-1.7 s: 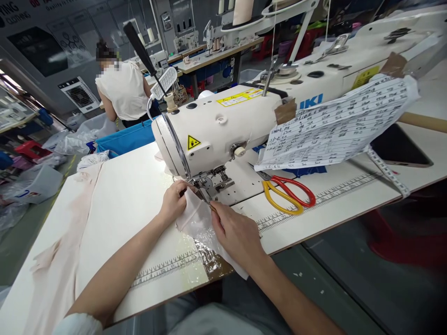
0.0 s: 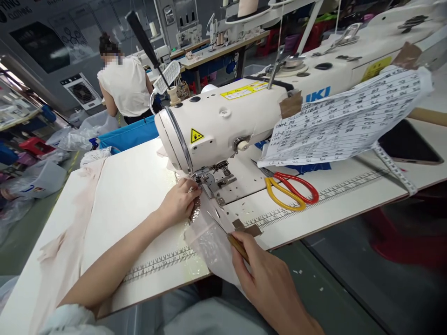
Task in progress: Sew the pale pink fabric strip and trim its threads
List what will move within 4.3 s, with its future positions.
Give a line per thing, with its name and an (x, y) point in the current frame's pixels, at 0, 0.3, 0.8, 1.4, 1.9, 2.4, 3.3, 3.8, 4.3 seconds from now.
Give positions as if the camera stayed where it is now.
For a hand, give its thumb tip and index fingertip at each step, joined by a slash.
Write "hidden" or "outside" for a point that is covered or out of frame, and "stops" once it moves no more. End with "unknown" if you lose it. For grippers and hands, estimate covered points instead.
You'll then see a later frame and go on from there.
pale pink fabric strip: (212, 240) (218, 242) (218, 240) (219, 238) (218, 239) (210, 229) (212, 219) (210, 212) (187, 187)
wooden-handled awl: (234, 242) (243, 245) (240, 239) (231, 229) (226, 228) (217, 219) (246, 225) (249, 225) (250, 226)
left hand: (192, 196)/(203, 194) (200, 202)/(205, 192) (201, 208)/(205, 192) (204, 211)/(207, 193) (205, 215)/(210, 196) (203, 208)/(204, 192) (206, 212)/(207, 195) (207, 216)/(208, 198) (209, 216)/(208, 198)
right hand: (239, 244)/(230, 236) (248, 252)/(237, 238) (248, 243)/(235, 235) (240, 233)/(230, 228) (234, 231)/(224, 225) (225, 222)/(217, 217) (242, 226)/(237, 225) stops

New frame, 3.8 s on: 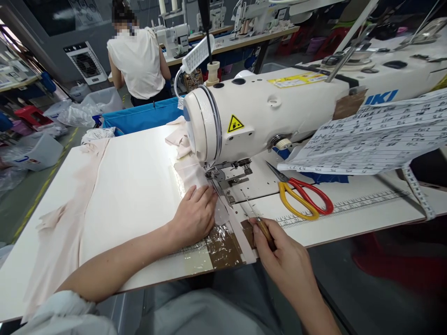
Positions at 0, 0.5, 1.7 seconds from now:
pale pink fabric strip: (219, 208) (198, 180) (189, 167)
left hand: (216, 212)/(218, 194) (219, 212)/(218, 194) (210, 199)/(212, 186)
right hand: (257, 227)/(251, 223) (257, 229)/(250, 223) (218, 211)/(212, 206)

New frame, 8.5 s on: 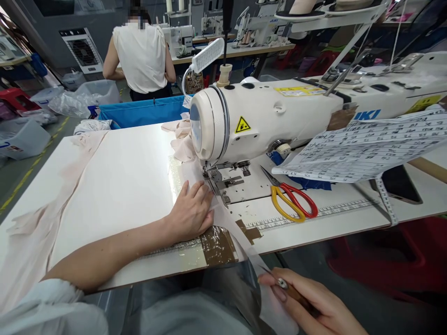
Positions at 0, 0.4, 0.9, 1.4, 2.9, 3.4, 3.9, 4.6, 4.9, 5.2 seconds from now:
pale pink fabric strip: (225, 219) (226, 217) (228, 233) (225, 234) (224, 219) (226, 217) (226, 225) (217, 209) (215, 206) (211, 204)
wooden-handled awl: hidden (270, 267) (249, 250) (249, 251) hidden hidden (271, 273) (240, 220) (229, 206) (224, 202)
left hand: (213, 210)/(214, 193) (214, 209)/(213, 193) (207, 201)/(210, 190) (209, 201)/(210, 187) (211, 204)/(214, 189) (211, 203)/(214, 189) (202, 188)/(207, 190) (205, 181)/(204, 187) stops

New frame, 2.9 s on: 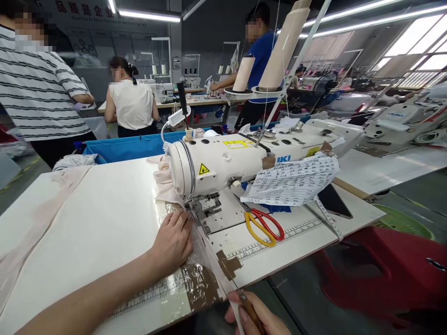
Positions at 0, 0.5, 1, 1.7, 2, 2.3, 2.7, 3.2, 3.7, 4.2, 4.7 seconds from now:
pale pink fabric strip: (205, 251) (207, 248) (204, 257) (197, 241) (194, 237) (192, 236) (193, 236) (195, 239) (194, 237) (194, 243) (195, 244)
wooden-handled awl: hidden hidden (240, 301) (217, 250) (207, 237) (203, 232) (202, 232) (204, 233) (203, 230) stops
left hand: (192, 235)/(194, 219) (191, 234)/(194, 219) (183, 220)/(188, 221) (185, 212)/(185, 219) (186, 212)/(186, 219) (186, 210)/(185, 218) (187, 212)/(186, 215) (186, 211)/(183, 216) (186, 211)/(183, 215) (186, 211)/(183, 214) (188, 213)/(189, 217)

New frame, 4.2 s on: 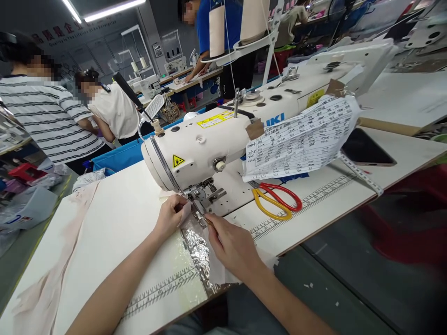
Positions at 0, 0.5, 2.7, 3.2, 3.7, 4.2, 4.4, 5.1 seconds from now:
pale pink fabric strip: (201, 234) (201, 235) (213, 242) (222, 262) (215, 262) (214, 262) (214, 273) (213, 288)
wooden-handled awl: (206, 219) (206, 219) hidden (239, 254) (231, 246) (227, 243) (228, 255) (221, 260)
left hand: (188, 204)/(186, 208) (189, 206)/(192, 209) (188, 223)/(197, 209) (188, 217)/(195, 207) (186, 215)/(195, 209) (186, 216)/(193, 209) (189, 218)/(192, 208) (189, 218)/(191, 215)

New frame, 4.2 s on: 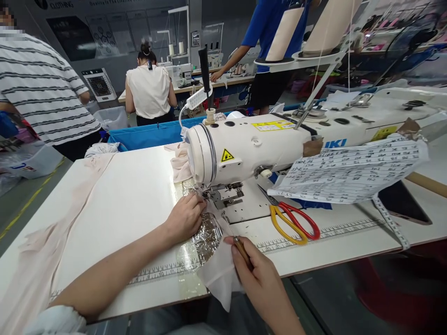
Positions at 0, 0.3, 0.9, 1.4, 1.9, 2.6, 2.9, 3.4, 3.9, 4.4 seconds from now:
pale pink fabric strip: (221, 262) (221, 272) (217, 285) (224, 273) (214, 288) (222, 268) (220, 270) (217, 265) (218, 265) (213, 263)
wooden-handled awl: (240, 248) (241, 260) (234, 262) (270, 274) (210, 220) (242, 252) (241, 275) (244, 266) (241, 258) (231, 248)
left hand: (200, 211)/(208, 206) (203, 214)/(207, 204) (204, 214)/(205, 211) (206, 220)/(207, 213) (205, 222)/(206, 216) (205, 222)/(210, 215) (203, 223)/(210, 214) (205, 222)/(212, 213) (204, 216)/(211, 207) (203, 216)/(210, 208)
right hand: (232, 246)/(223, 237) (228, 261)/(220, 250) (227, 264)/(216, 253) (254, 273)/(250, 253) (211, 227)/(206, 221) (242, 260)/(235, 243) (239, 277)/(238, 271) (237, 266)/(228, 253) (241, 259)/(230, 246) (235, 251)/(223, 242)

